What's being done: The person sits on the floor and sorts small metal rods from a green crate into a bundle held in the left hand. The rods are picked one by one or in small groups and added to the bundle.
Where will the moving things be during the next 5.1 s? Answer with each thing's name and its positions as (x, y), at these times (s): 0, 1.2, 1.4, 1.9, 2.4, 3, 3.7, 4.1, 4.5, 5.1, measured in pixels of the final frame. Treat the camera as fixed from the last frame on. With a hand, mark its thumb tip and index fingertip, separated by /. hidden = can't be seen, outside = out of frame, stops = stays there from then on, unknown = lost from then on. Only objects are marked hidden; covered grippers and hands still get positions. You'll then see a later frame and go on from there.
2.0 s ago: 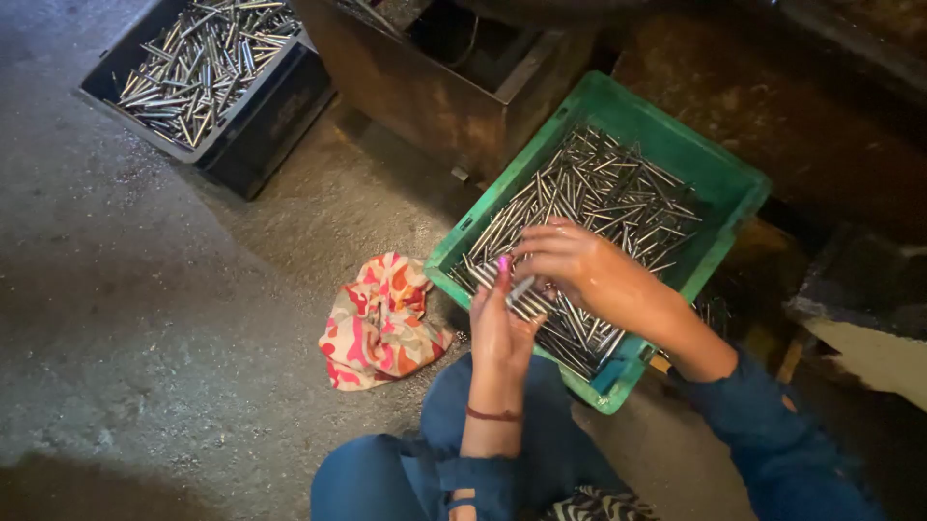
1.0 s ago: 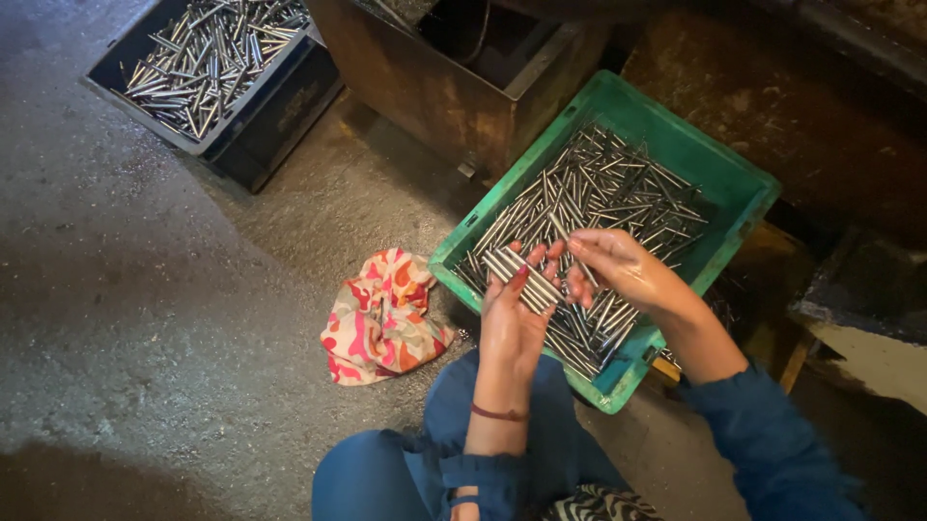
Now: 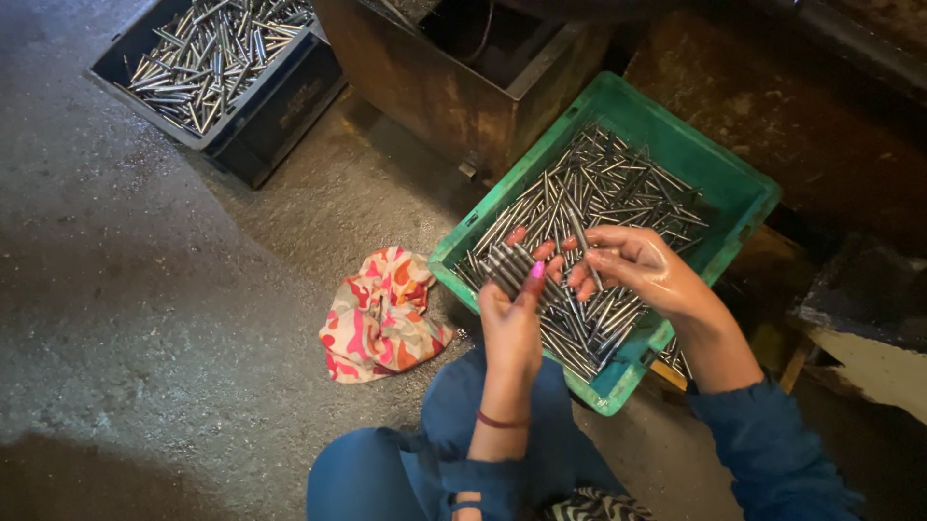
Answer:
bundle of metal rods: (519, 276) (511, 291) (491, 292) (467, 301) (458, 311) (466, 310) (480, 307) stops
small bunch of metal rods: hidden hidden hidden hidden hidden hidden (602, 263) (618, 253) (609, 253) (600, 256)
left hand: (538, 268)/(524, 234) (508, 264)/(520, 265) (475, 257)/(489, 293) (430, 275)/(453, 287) (438, 277)/(456, 304) (451, 274)/(459, 299) (472, 268)/(474, 296) (474, 269)/(477, 292) stops
right hand: (589, 254)/(566, 249) (572, 256)/(556, 241) (559, 255)/(544, 245) (544, 273)/(507, 246) (514, 261)/(509, 253) (523, 296)/(532, 296) (604, 269)/(597, 275) (620, 256)/(604, 252) (613, 251)/(595, 248) (605, 255)/(588, 252)

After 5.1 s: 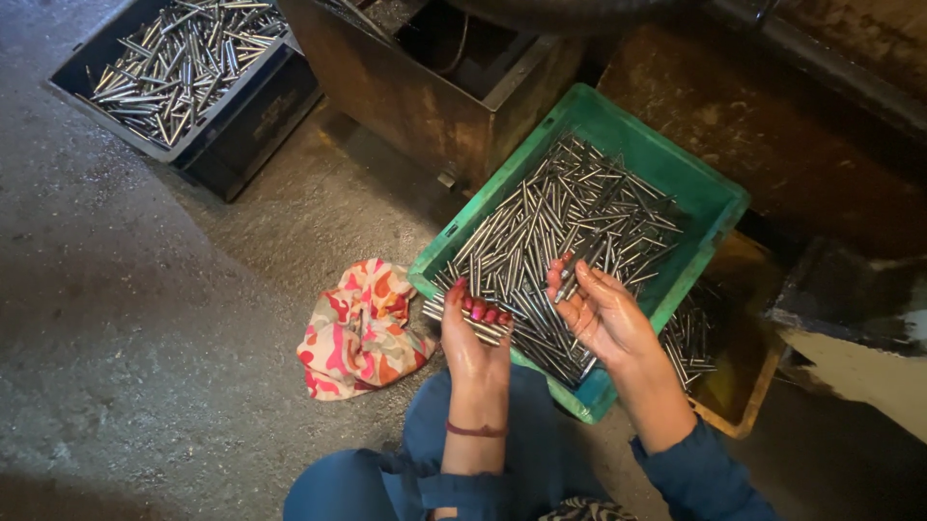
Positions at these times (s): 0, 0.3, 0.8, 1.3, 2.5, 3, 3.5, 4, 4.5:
bundle of metal rods: (466, 318) (469, 321) (474, 316) (485, 312) (470, 317) (473, 315) (473, 317) (472, 316) (492, 315)
small bunch of metal rods: (578, 266) (578, 263) (566, 284) (522, 277) hidden hidden hidden hidden hidden
small bunch of metal rods: hidden hidden hidden hidden hidden (526, 298) (556, 293) (577, 265) (543, 240)
left hand: (458, 281)/(463, 307) (459, 283)/(464, 307) (466, 280)/(470, 304) (475, 274)/(493, 268) (462, 282)/(468, 285) (463, 281)/(472, 285) (465, 280)/(473, 279) (465, 282)/(476, 281) (483, 280)/(504, 271)
right hand: (583, 266)/(566, 263) (576, 268)/(562, 263) (560, 290)/(549, 273) (537, 295)/(522, 264) (541, 309)/(547, 288) (540, 312)/(543, 305) (550, 297)/(547, 303) (563, 271)/(549, 263) (539, 262)/(523, 261)

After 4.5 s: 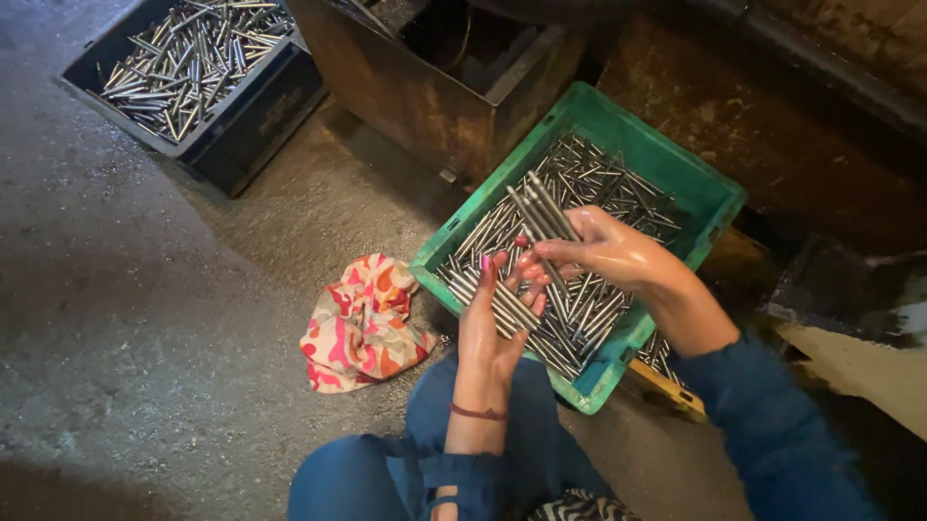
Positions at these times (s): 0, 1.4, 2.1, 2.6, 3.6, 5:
bundle of metal rods: (492, 301) (489, 296) (500, 298) (499, 299) (485, 300) (435, 323)
small bunch of metal rods: (545, 226) (528, 278) (529, 287) (526, 296) (536, 275) hidden
left hand: (485, 266)/(505, 259) (485, 271)/(507, 267) (505, 271)/(524, 251) (512, 280)/(530, 265) (476, 267)/(487, 261) (432, 283)/(432, 296)
right hand: (540, 247)/(524, 246) (534, 296)/(525, 310) (550, 300)/(546, 310) (548, 308)/(547, 322) (545, 294)/(540, 280) (524, 427)/(517, 417)

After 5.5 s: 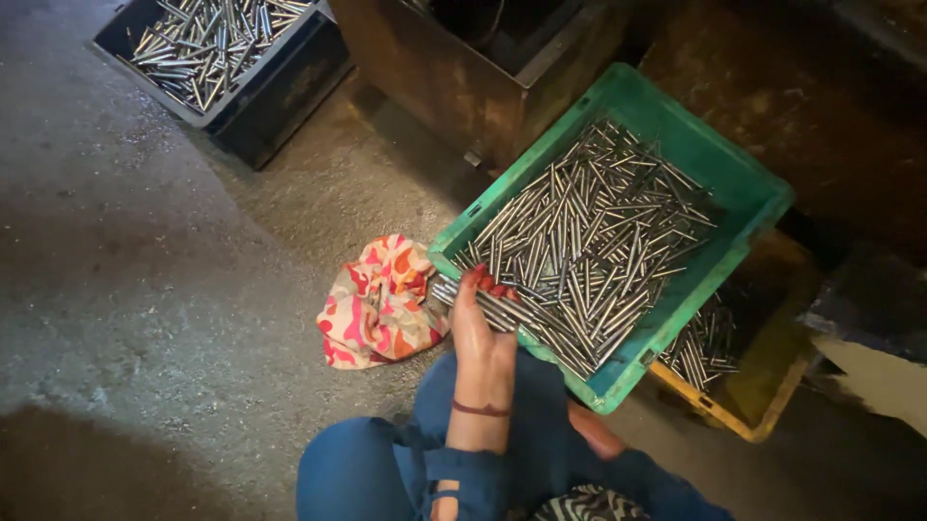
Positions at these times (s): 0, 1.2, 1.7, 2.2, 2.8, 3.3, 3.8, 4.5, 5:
bundle of metal rods: (475, 302) (487, 297) (499, 286) (495, 280) (518, 293) (483, 285) stops
left hand: (476, 271)/(480, 274) (468, 257)/(487, 264) (492, 258)/(494, 258) (511, 261)/(519, 251) (527, 262)/(538, 270) (484, 257)/(492, 262) (479, 256)/(477, 260) (482, 260)/(485, 262) (483, 260)/(485, 263)
right hand: (543, 421)/(542, 404) (521, 257)/(530, 239) (611, 276)/(549, 235) (537, 258)/(483, 243) (505, 235)/(481, 269) (565, 219)/(522, 210) (579, 268)/(569, 248) (596, 252)/(598, 247) (594, 225)/(592, 236)

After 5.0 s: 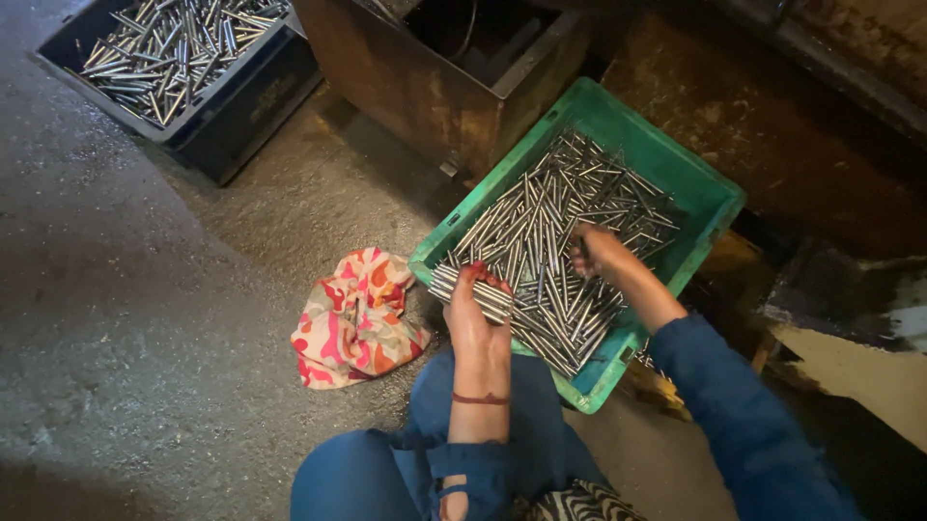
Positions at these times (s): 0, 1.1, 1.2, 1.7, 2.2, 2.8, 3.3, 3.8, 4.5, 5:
small bunch of metal rods: (582, 252) (596, 187) (575, 207) (566, 192) (560, 225) (561, 237) (609, 301) (508, 219) (514, 208) (504, 253)
left hand: (475, 265)/(478, 267) (472, 269)/(480, 270) (474, 269)/(481, 270) (468, 270)/(474, 272) (474, 270)/(478, 272) (473, 270)/(477, 273) (473, 265)/(474, 272) (480, 267)/(480, 271) (461, 264)/(459, 275) (447, 268)/(452, 270)
right hand: (574, 228)/(572, 239) (585, 197)/(584, 187) (576, 215)/(565, 198) (562, 208)/(569, 208) (556, 205)/(554, 207) (565, 206)/(553, 222) (587, 302)/(599, 315) (486, 221)/(499, 235) (517, 221)/(509, 203) (510, 262)/(506, 246)

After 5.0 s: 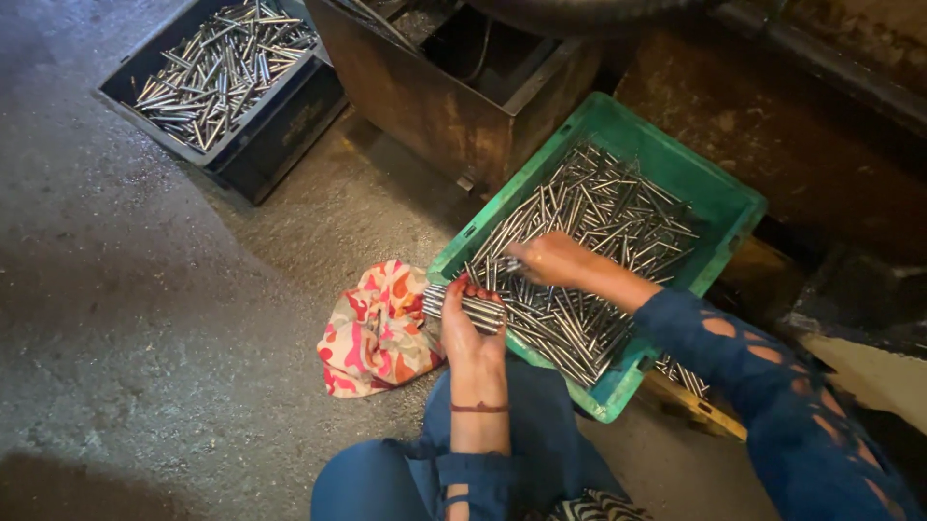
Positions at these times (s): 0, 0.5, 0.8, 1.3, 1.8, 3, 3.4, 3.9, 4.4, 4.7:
bundle of metal rods: (465, 308) (463, 309) (466, 305) (470, 307) (464, 307) (478, 299) (465, 296) (462, 290) (466, 291) (468, 295)
small bunch of metal rods: (516, 263) (520, 275) (592, 276) (603, 274) (551, 270) (479, 252) (452, 270) hidden hidden hidden
left hand: (458, 278)/(463, 281) (456, 279)/(460, 281) (463, 276)/(465, 280) (470, 275)/(470, 286) (462, 278)/(464, 282) (451, 269)/(472, 251) (442, 270)/(460, 253) (455, 270)/(461, 266) stops
right hand: (522, 273)/(517, 257) (531, 281)/(528, 274) (569, 252)/(566, 265) (588, 267)/(588, 273) (537, 277)/(543, 279) (496, 275)/(490, 266) (479, 285)/(469, 276) (542, 263)/(552, 265) (567, 325)/(584, 319) (595, 273)/(588, 270)

